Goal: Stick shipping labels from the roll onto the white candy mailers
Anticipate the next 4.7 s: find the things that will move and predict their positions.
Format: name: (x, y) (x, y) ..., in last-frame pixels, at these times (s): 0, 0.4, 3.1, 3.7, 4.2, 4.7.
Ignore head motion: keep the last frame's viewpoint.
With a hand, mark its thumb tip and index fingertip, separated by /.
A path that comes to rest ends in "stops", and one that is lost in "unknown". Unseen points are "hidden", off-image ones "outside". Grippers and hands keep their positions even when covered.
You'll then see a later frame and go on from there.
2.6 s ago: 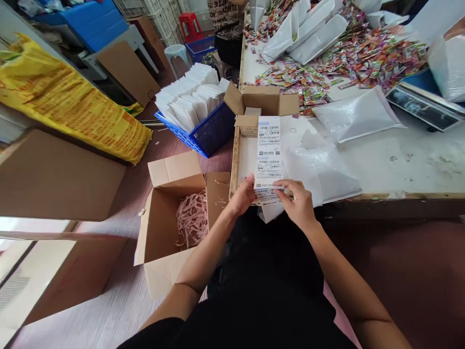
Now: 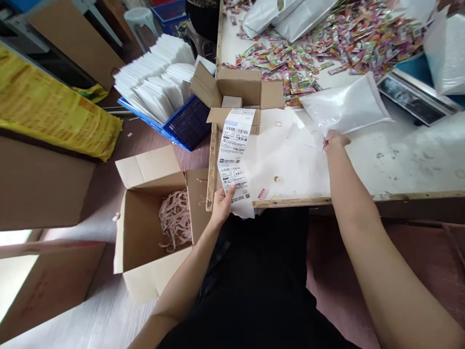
strip of shipping labels: (234, 155) (236, 159) (239, 172) stops
white bubble mailer: (345, 108) (311, 151) (287, 195) (288, 184) (304, 195) (296, 184)
thin peel-off liner strip: hidden hidden (377, 313) (326, 202) (311, 250) (265, 237)
left hand: (233, 186)/(237, 183) (236, 186)/(240, 183) (244, 215)/(247, 203) (258, 196)/(245, 208) (274, 172)/(271, 181) (264, 241)/(265, 220)
right hand: (328, 125)/(331, 126) (293, 162)/(294, 161) (368, 248)/(371, 232) (322, 207)/(326, 220) (333, 219)/(330, 226) (269, 232)/(263, 239)

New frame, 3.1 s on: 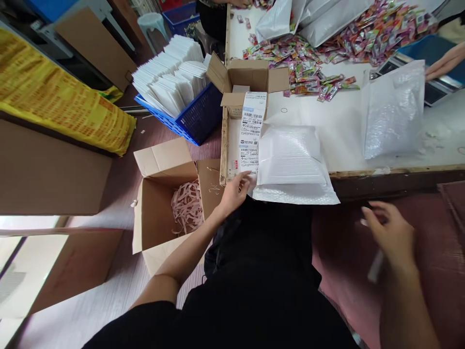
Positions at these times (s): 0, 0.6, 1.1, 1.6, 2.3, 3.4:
strip of shipping labels: (251, 136) (251, 136) (251, 136) (251, 136) (248, 141) (242, 140)
white bubble mailer: (292, 165) (293, 157) (308, 164) (300, 155) stops
thin peel-off liner strip: (376, 264) (328, 173) (315, 210) (273, 194) (182, 195) hidden
left hand: (253, 183)/(256, 173) (265, 168)/(254, 179) (279, 144)/(277, 154) (272, 195)/(272, 184) (189, 193)/(184, 186) (242, 162)/(249, 163)
right hand: (368, 209)/(371, 197) (325, 176)/(329, 189) (333, 179)/(331, 189) (277, 185)/(271, 195) (248, 150)/(255, 140) (314, 125)/(327, 126)

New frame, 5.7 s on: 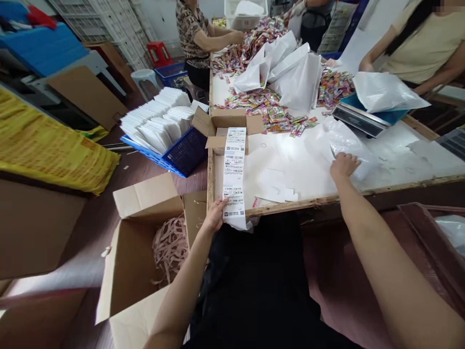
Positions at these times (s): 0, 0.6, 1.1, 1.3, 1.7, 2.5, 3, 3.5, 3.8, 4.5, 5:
white bubble mailer: hidden (300, 188) (301, 195) (300, 203) (298, 204) (296, 202) (295, 205) (289, 193) (292, 199) (316, 200) (292, 191)
thin peel-off liner strip: hidden hidden hidden hidden (280, 246) (340, 236) (374, 231) (328, 236) (291, 242) (265, 234) (271, 237)
left hand: (230, 198)/(232, 197) (256, 195)/(259, 200) (275, 205)/(273, 216) (272, 222)/(270, 236) (274, 221)/(272, 230) (265, 217)/(263, 228) (268, 220)/(279, 212) (262, 199)/(255, 205) (272, 194)/(267, 188) (300, 201)/(289, 186) (284, 218)/(270, 198)

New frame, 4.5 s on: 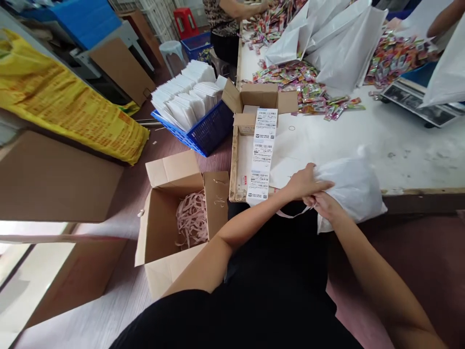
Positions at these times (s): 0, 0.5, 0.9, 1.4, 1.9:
strip of shipping labels: (262, 155) (262, 155) (263, 156) (253, 162) (262, 159)
white bubble mailer: (349, 189) (321, 176) stops
thin peel-off liner strip: (292, 214) (304, 217) (211, 196) (178, 225) hidden
left hand: (331, 188)/(318, 171) (311, 202)/(297, 180) (211, 209)/(212, 207) (223, 186)/(222, 181) (258, 182)/(266, 183)
right hand: (302, 186)/(311, 196) (321, 196)/(313, 204) (262, 178)/(266, 171) (257, 178)/(257, 174) (267, 201)/(265, 202)

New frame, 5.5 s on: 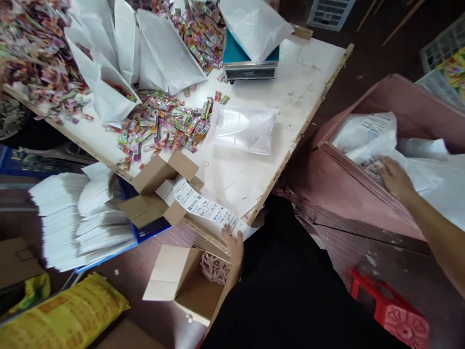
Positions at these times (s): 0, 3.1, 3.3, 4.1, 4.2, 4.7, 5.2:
strip of shipping labels: (209, 209) (224, 198) stops
pink woven sack: (378, 170) (408, 163) (412, 160) (442, 146) (442, 146) (405, 150) (424, 169)
left hand: (239, 232)/(230, 224) outside outside outside outside outside outside

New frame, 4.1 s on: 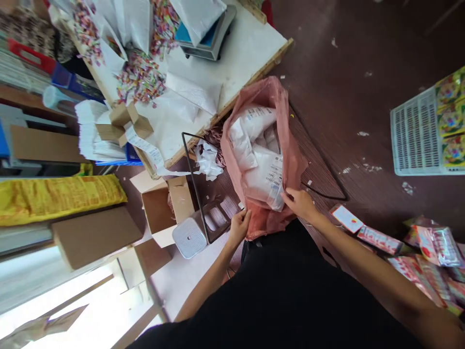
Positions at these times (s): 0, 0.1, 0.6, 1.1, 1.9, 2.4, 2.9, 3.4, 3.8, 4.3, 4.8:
pink woven sack: (263, 158) (263, 158) (259, 154) (250, 168) (283, 189) (311, 219) (345, 230) (368, 247) (453, 275) (463, 291) (463, 317)
left hand: (254, 208)/(245, 221) (253, 212)/(244, 225) (244, 218)/(238, 232) (243, 213)/(238, 227) (314, 251)/(304, 262) (353, 295)/(348, 313) (417, 304)/(399, 319) (450, 333)/outside outside outside outside
right hand: (283, 193)/(287, 200) (285, 195)/(289, 201) (280, 113)/(299, 109) (267, 188)/(265, 189) (327, 235)/(328, 232) (379, 248)/(366, 247) (422, 260)/(404, 258) (462, 264)/(447, 266) outside outside outside

